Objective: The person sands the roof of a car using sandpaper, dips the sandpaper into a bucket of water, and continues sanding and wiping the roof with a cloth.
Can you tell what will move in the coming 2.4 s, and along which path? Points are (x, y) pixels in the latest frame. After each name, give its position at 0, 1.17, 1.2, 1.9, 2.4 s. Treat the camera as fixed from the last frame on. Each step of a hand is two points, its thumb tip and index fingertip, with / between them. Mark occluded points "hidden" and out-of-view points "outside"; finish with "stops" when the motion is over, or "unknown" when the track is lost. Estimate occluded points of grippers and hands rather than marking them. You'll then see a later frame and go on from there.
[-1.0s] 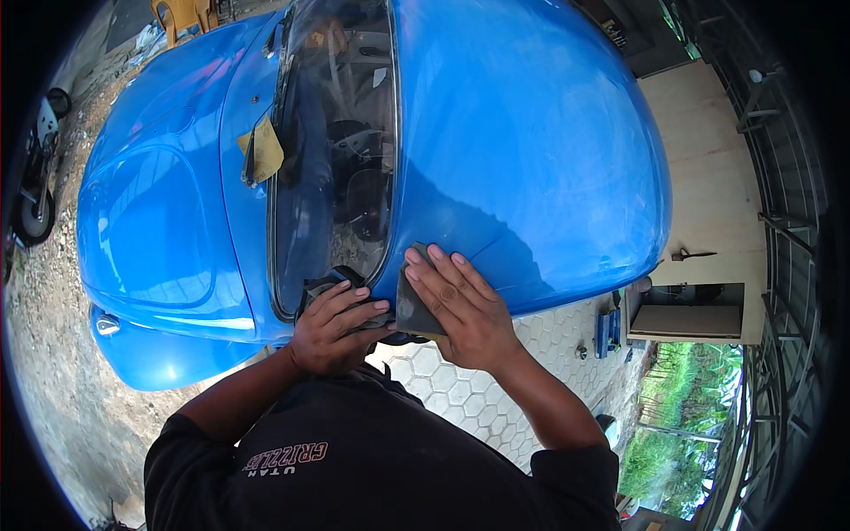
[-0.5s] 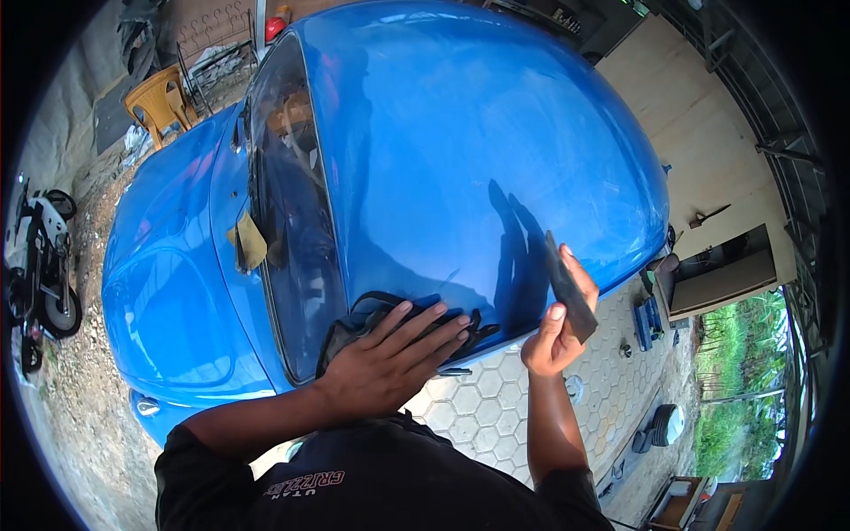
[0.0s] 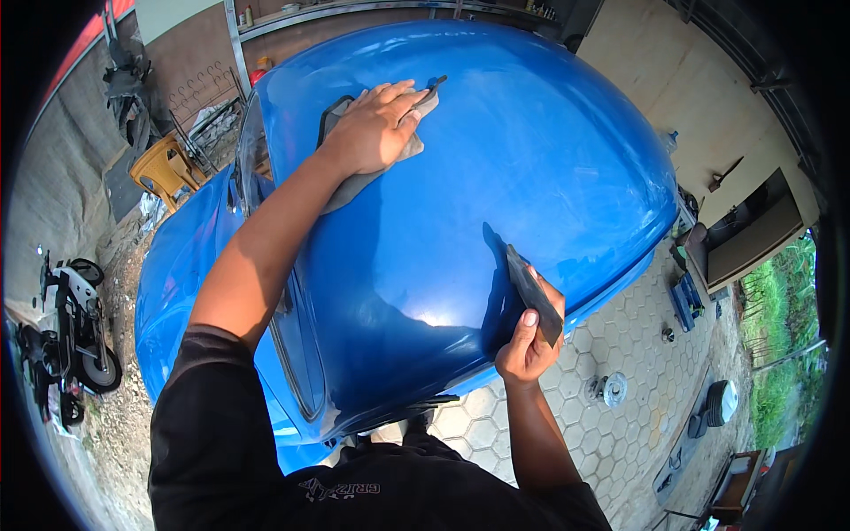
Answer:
gray sandpaper sheet: (534, 295) (514, 333) (517, 337) (467, 224) (504, 274)
gray cloth with black trim: (372, 143) (513, 226) (508, 242) (525, 247) (630, 196)
left hand: (419, 117)/(428, 92) (555, 253)/(560, 228) (558, 288)/(563, 264) (469, 207)/(492, 189) (473, 293)/(513, 261)
right hand: (531, 308)/(528, 272) (505, 347)/(493, 339) (519, 344)/(500, 335) (464, 289)/(485, 223) (629, 197)/(626, 165)

